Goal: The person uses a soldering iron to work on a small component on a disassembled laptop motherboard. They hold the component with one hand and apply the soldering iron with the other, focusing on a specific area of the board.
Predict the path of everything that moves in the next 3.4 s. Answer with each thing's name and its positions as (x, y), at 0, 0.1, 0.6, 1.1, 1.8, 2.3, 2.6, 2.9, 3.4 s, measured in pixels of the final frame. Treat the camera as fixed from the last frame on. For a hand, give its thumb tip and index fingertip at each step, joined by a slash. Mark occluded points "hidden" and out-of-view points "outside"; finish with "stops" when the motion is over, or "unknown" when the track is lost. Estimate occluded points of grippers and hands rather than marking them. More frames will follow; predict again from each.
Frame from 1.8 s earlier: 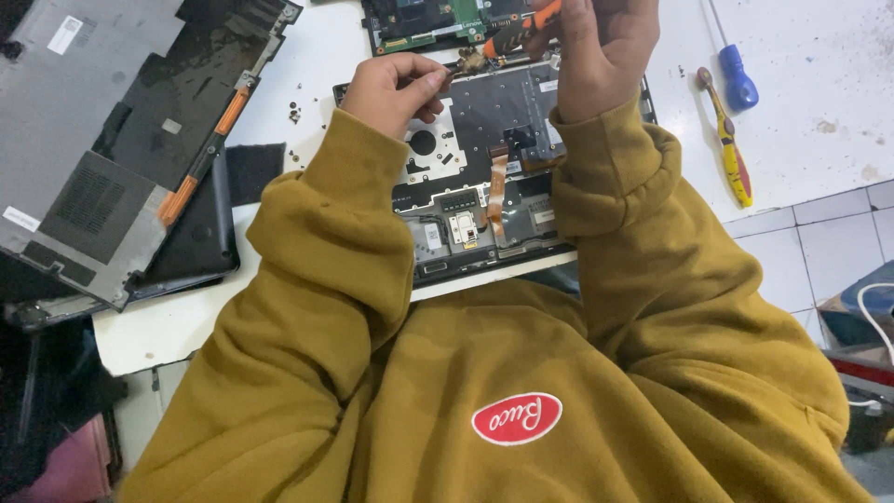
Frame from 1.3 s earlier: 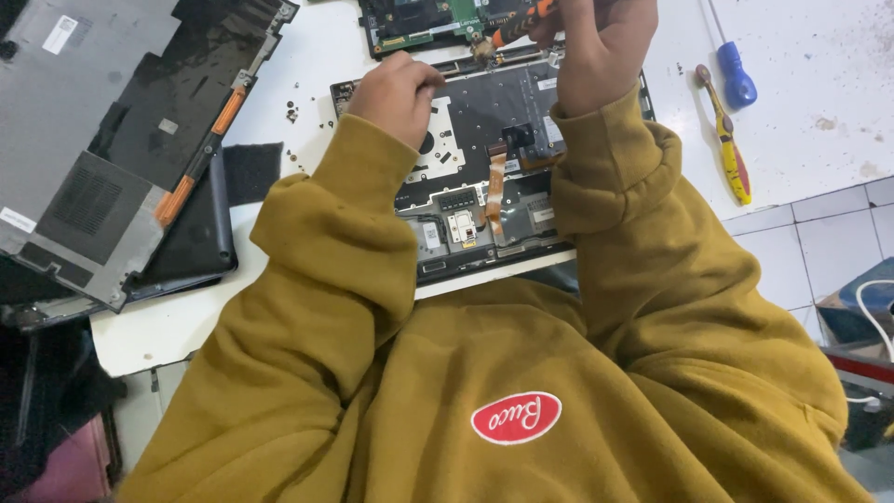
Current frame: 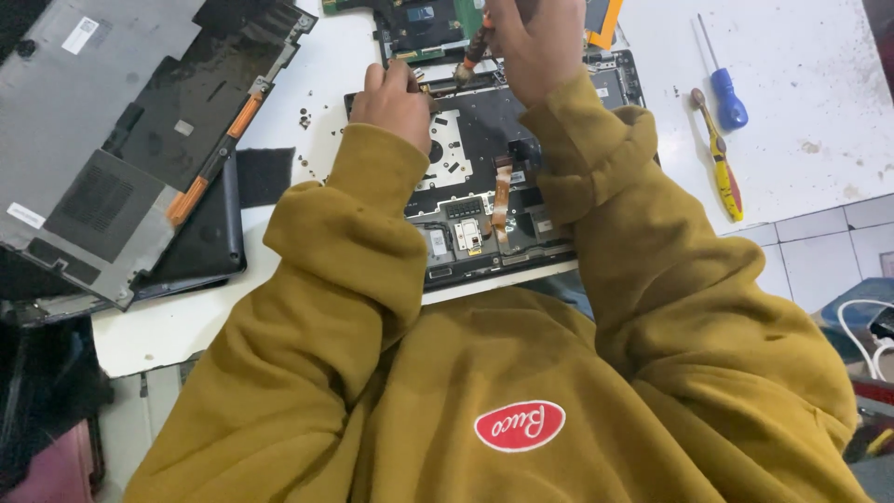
orange and black soldering iron: (481, 41) (479, 38) (473, 44) (470, 44) (466, 49) (466, 51) (488, 45) (493, 43) hidden
left hand: (410, 126)/(421, 124) (409, 127)/(421, 126) (404, 128)/(418, 125) (412, 130)/(418, 124) (412, 129)/(419, 125) (418, 135)/(419, 118) (432, 92)/(441, 88) (439, 92)/(445, 94) (441, 91)/(444, 97)
right hand: outside/(500, 21) outside/(499, 24) outside/(502, 21) outside/(502, 20) (475, 1)/(490, 28) (483, 11)/(480, 31) (531, 1)/(514, 16) outside/(513, 9) unknown

